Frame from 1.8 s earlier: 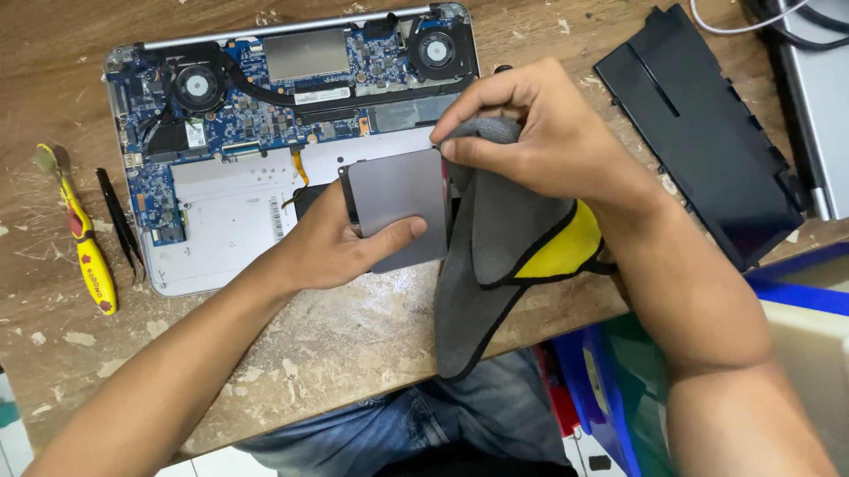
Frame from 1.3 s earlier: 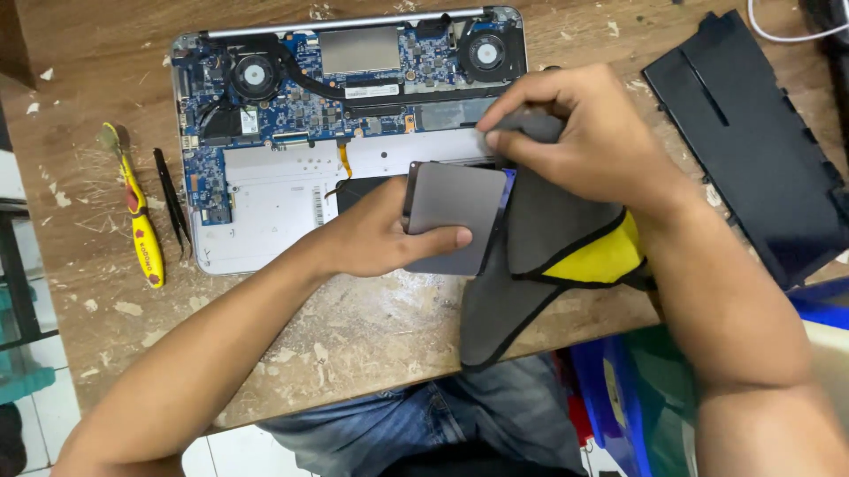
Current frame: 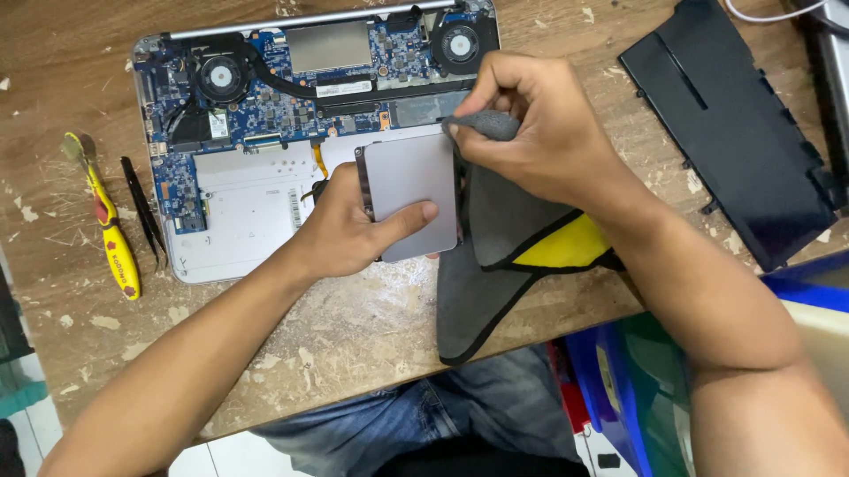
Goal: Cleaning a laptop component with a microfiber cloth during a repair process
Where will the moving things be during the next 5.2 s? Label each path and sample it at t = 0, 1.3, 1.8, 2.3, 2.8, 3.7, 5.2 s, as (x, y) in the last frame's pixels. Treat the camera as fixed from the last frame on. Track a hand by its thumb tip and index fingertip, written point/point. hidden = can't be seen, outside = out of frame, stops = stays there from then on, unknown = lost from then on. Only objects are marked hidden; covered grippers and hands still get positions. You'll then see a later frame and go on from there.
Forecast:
silver laptop touchpad: (409, 193) (376, 155) (362, 139) (368, 133) (379, 148) (373, 144) (410, 200)
gray and yellow microfiber cloth: (515, 236) (516, 255) (519, 257) (523, 254) (517, 257) (515, 256) (521, 237)
left hand: (433, 205)/(430, 182) (394, 151)/(394, 138) (380, 142)/(367, 116) (381, 143)/(371, 119) (403, 154)/(402, 141) (396, 146)/(393, 130) (430, 207)/(431, 179)
right hand: (452, 127)/(466, 121) (454, 183)/(449, 179) (456, 189)/(452, 181) (449, 173)/(471, 165) (456, 185)/(467, 175) (449, 183)/(462, 172) (459, 140)/(484, 122)

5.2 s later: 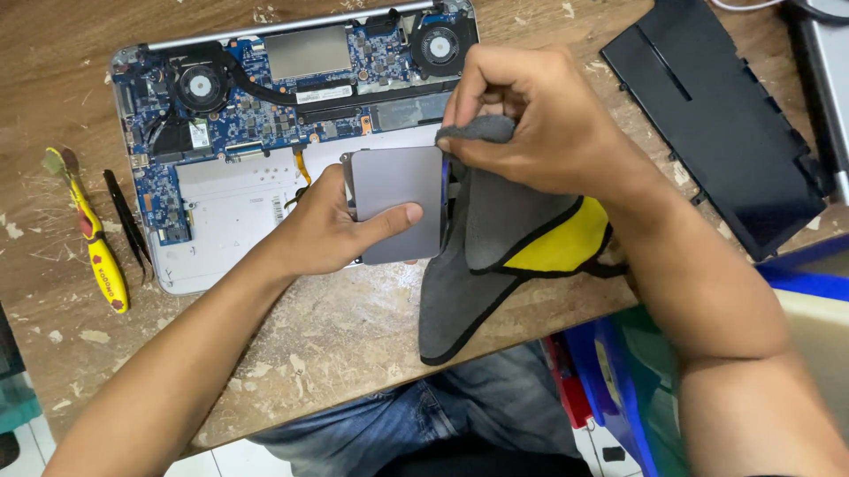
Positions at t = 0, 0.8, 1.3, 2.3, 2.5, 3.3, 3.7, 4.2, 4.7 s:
silver laptop touchpad: (395, 204) (403, 206) (385, 184) (359, 151) (358, 149) (361, 151) (365, 149) (357, 138) (353, 141)
gray and yellow microfiber cloth: (505, 238) (500, 225) (489, 222) (495, 245) (495, 246) (511, 250) (518, 250) (519, 243) (514, 250)
left hand: (415, 211)/(416, 182) (421, 214)/(422, 189) (409, 186)/(412, 151) (375, 157)/(363, 129) (373, 155)/(364, 123) (377, 155)/(366, 125) (379, 155)/(366, 128) (372, 146)/(356, 105) (365, 146)/(347, 110)
right hand: (440, 143)/(463, 125) (433, 111)/(467, 95) (427, 107)/(456, 85) (418, 160)/(431, 143) (423, 163)/(441, 155) (443, 181)/(447, 172) (460, 180)/(454, 168) (446, 157)/(454, 149) (433, 166)/(442, 150)

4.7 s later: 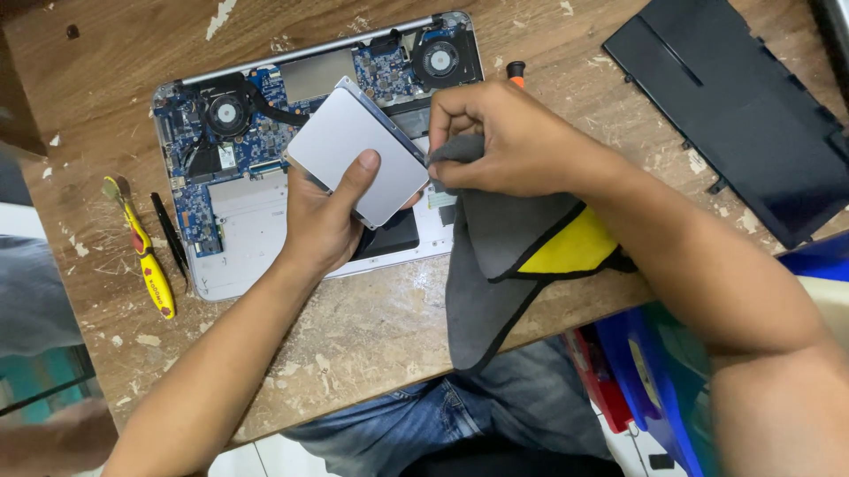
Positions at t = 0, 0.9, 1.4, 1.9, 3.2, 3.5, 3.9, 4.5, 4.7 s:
silver laptop touchpad: (358, 152) (388, 182) (365, 164) (369, 159) (372, 172) (367, 165) (372, 164) (393, 190) (394, 193)
gray and yellow microfiber cloth: (515, 246) (507, 242) (507, 251) (513, 254) (494, 253) (498, 254) (516, 255) (489, 239) (487, 236)
left hand: (368, 156)/(352, 124) (405, 189)/(397, 153) (379, 167)/(367, 134) (382, 164)/(368, 132) (397, 181)/(391, 160) (390, 174)/(381, 152) (393, 175)/(384, 144) (417, 201)/(411, 169) (418, 205)/(416, 170)
right hand: (433, 171)/(439, 155) (422, 148)/(444, 136) (432, 177)/(441, 168) (451, 187)/(451, 173) (431, 183)/(437, 176) (438, 188)/(439, 182) (468, 186)/(468, 179) (429, 148)/(442, 131) (428, 139)/(442, 127)

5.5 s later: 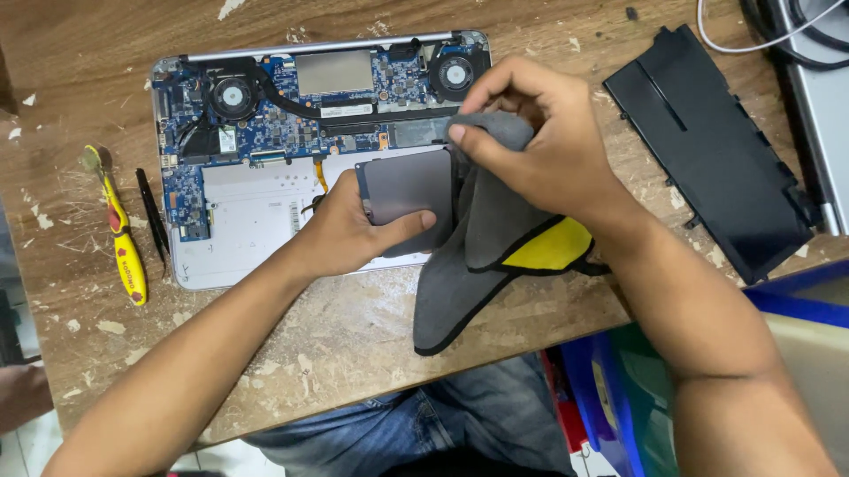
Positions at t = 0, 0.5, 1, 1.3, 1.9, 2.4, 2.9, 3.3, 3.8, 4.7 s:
silver laptop touchpad: (406, 200) (401, 191) (388, 173) (385, 168) (377, 157) (397, 189) (384, 175) (375, 156) (379, 157) (379, 137)
gray and yellow microfiber cloth: (497, 233) (496, 239) (505, 261) (507, 261) (506, 264) (493, 254) (488, 264) (494, 272) (493, 272) (494, 255)
left hand: (431, 216)/(433, 178) (427, 204)/(427, 159) (413, 185)/(405, 151) (408, 181)/(397, 157) (400, 167)/(389, 132) (414, 200)/(415, 180) (407, 182)/(404, 154) (392, 166)/(384, 128) (386, 159)/(383, 132) (401, 182)/(386, 139)
right hand: (452, 126)/(466, 113) (453, 137)/(458, 136) (455, 198)/(458, 185) (460, 202)/(462, 191) (453, 200)/(458, 188) (426, 158)/(443, 151) (429, 204)/(441, 193) (447, 216)/(443, 209) (447, 207)/(444, 199) (459, 164)/(460, 160)

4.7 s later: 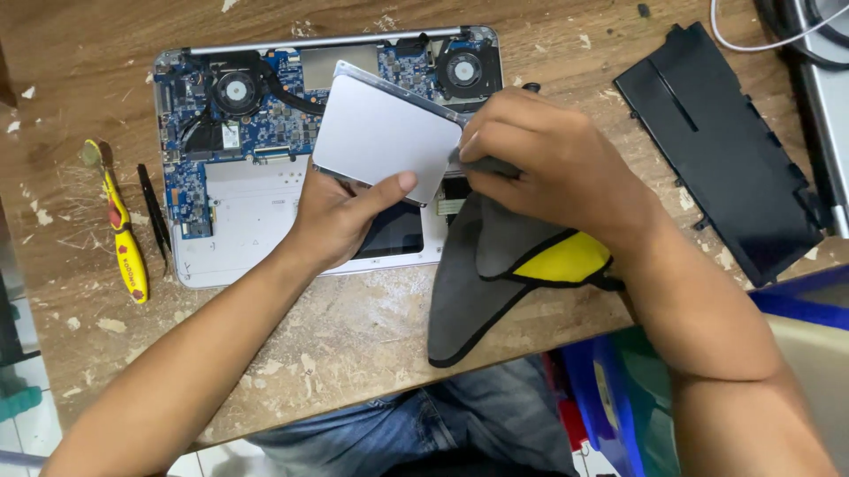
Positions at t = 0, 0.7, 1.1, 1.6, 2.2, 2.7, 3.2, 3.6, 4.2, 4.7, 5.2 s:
silver laptop touchpad: (387, 134) (382, 128) (386, 134) (379, 124) (382, 127) (379, 124) (388, 128) (394, 126) (416, 165) (415, 165) (419, 178)
gray and yellow microfiber cloth: (504, 256) (521, 237) (508, 226) (497, 245) (493, 237) (486, 231) (490, 221) (492, 224) (481, 241) stops
left hand: (409, 180)/(394, 137) (397, 173)/(378, 111) (403, 175)/(380, 104) (400, 171)/(381, 124) (404, 177)/(394, 134) (403, 175)/(391, 130) (404, 172)/(397, 137) (399, 168)/(386, 132) (436, 207)/(426, 197) (439, 221)/(426, 196) (432, 254)/(415, 108)
right hand: (469, 163)/(470, 158) (484, 130)/(491, 121) (469, 117)/(495, 112) (440, 155)/(461, 141) (443, 147)/(466, 133) (444, 136)/(465, 116) (454, 119)/(481, 105) (469, 111)/(489, 106) (437, 141)/(465, 136) (430, 160)/(450, 155) (436, 149)/(461, 142)

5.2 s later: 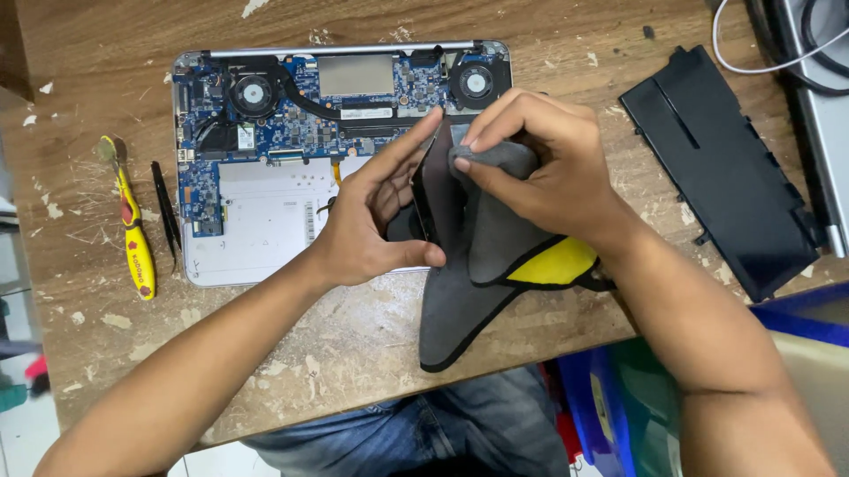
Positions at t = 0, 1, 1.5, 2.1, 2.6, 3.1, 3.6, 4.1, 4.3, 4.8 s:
silver laptop touchpad: (435, 186) (452, 195) (451, 195) (449, 194) (427, 171) (447, 190) stops
gray and yellow microfiber cloth: (495, 252) (493, 269) (489, 263) (497, 240) (492, 249) (493, 238) (493, 236) (490, 234) (489, 242) (488, 258)
left hand: (445, 260)/(432, 118) (453, 266)/(454, 141) (451, 265)/(455, 141) (450, 264)/(455, 141) (433, 226)/(426, 104) (445, 260)/(447, 133) (446, 257)/(449, 135) (444, 258)/(448, 137) (446, 253)/(448, 135) (448, 252)/(452, 140)
right hand: (453, 158)/(477, 152) (463, 203)/(492, 186) (465, 189)/(489, 173) (469, 139)/(493, 124) (446, 169)/(466, 156) (467, 134)/(485, 121) (469, 131)/(495, 118) (476, 126)/(503, 104) (466, 148)/(488, 112) (455, 172)/(471, 153)

